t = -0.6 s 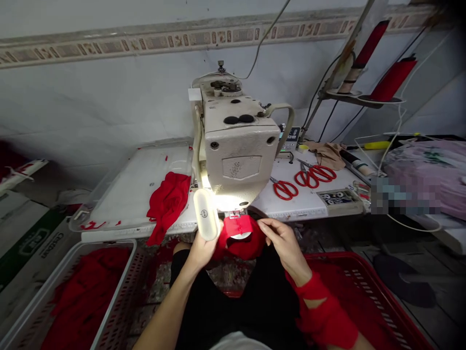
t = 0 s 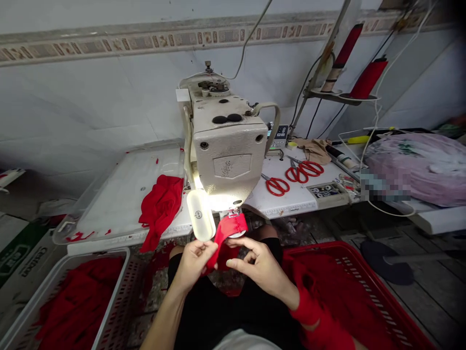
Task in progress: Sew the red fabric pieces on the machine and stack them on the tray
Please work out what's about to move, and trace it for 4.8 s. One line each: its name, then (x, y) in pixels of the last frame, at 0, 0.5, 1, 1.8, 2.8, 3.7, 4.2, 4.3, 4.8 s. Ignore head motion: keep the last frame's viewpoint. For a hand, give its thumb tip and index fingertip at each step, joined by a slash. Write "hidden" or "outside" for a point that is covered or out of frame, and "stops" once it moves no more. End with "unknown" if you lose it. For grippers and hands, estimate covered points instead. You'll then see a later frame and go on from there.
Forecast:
red fabric piece: (226, 238) (253, 302) (256, 285) (234, 265) (239, 242) (226, 252) hidden hidden hidden
red fabric piece: (162, 205) (162, 205) (162, 205) (162, 205) (162, 205) (162, 205) (162, 205) (163, 206) (192, 242)
left hand: (216, 246)/(216, 255) (247, 287)/(246, 287) (254, 283)/(256, 289) (223, 252)/(230, 249) (224, 211)/(220, 218) (205, 232)/(207, 232) (149, 223)/(147, 229) (151, 218)/(147, 225) (219, 295)/(220, 281)
right hand: (229, 259)/(228, 250) (241, 294)/(250, 303) (247, 267)/(249, 273) (245, 245)/(249, 253) (253, 212)/(253, 219) (222, 258)/(220, 266) unknown

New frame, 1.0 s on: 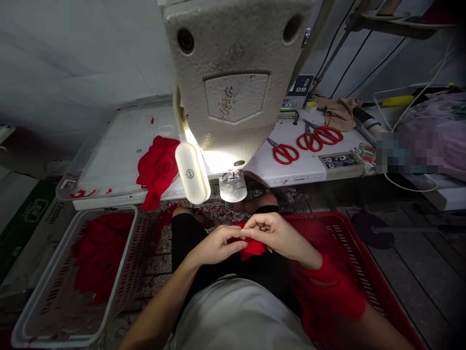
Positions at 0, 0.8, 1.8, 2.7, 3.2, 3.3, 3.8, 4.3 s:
red fabric piece: (251, 246) (230, 228) (237, 207) (223, 215) hidden hidden hidden hidden
red fabric piece: (158, 167) (158, 167) (158, 167) (158, 167) (158, 168) (159, 169) (188, 205) (227, 234)
left hand: (249, 244)/(250, 249) (220, 215)/(228, 213) (223, 176)/(219, 183) (202, 196)/(205, 196) (144, 184)/(143, 190) (146, 179)/(143, 187) (212, 254)/(215, 241) (216, 241)/(215, 243)
right hand: (244, 231)/(245, 235) (243, 211)/(246, 218) (256, 177)/(255, 185) (219, 220)/(217, 227) unknown

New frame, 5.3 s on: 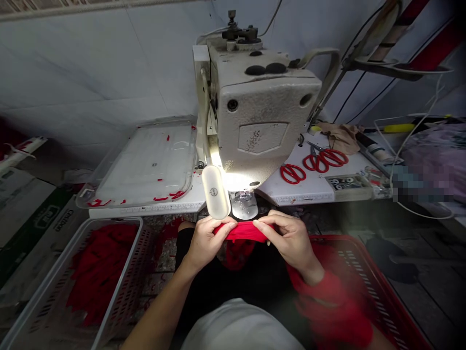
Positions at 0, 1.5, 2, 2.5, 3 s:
red fabric piece: (242, 239) (242, 221) (226, 230) (252, 273) (247, 250)
left hand: (233, 223)/(238, 227) (228, 202)/(227, 203) (218, 214)/(214, 219) (254, 271)/(255, 258) (241, 242)/(244, 231)
right hand: (257, 223)/(255, 229) (265, 203)/(263, 206) (241, 232)/(240, 233) (244, 286)/(272, 287) (254, 238)/(253, 245)

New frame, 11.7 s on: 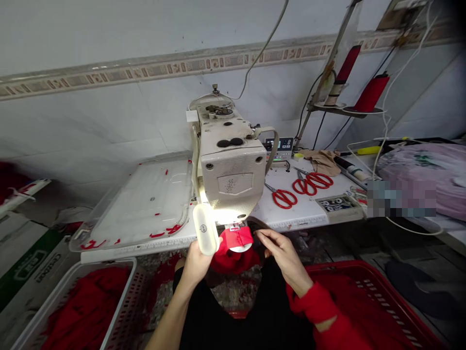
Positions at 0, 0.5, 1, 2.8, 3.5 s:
red fabric piece: (235, 250) (223, 255) (260, 325) (241, 249) (227, 266)
left hand: (220, 239)/(219, 243) (219, 246)/(215, 250) (256, 318)/(253, 303) unknown
right hand: (259, 234)/(256, 236) (234, 268)/(236, 263) (248, 335)/(273, 330) (259, 232)/(261, 239) (233, 271)/(228, 275)

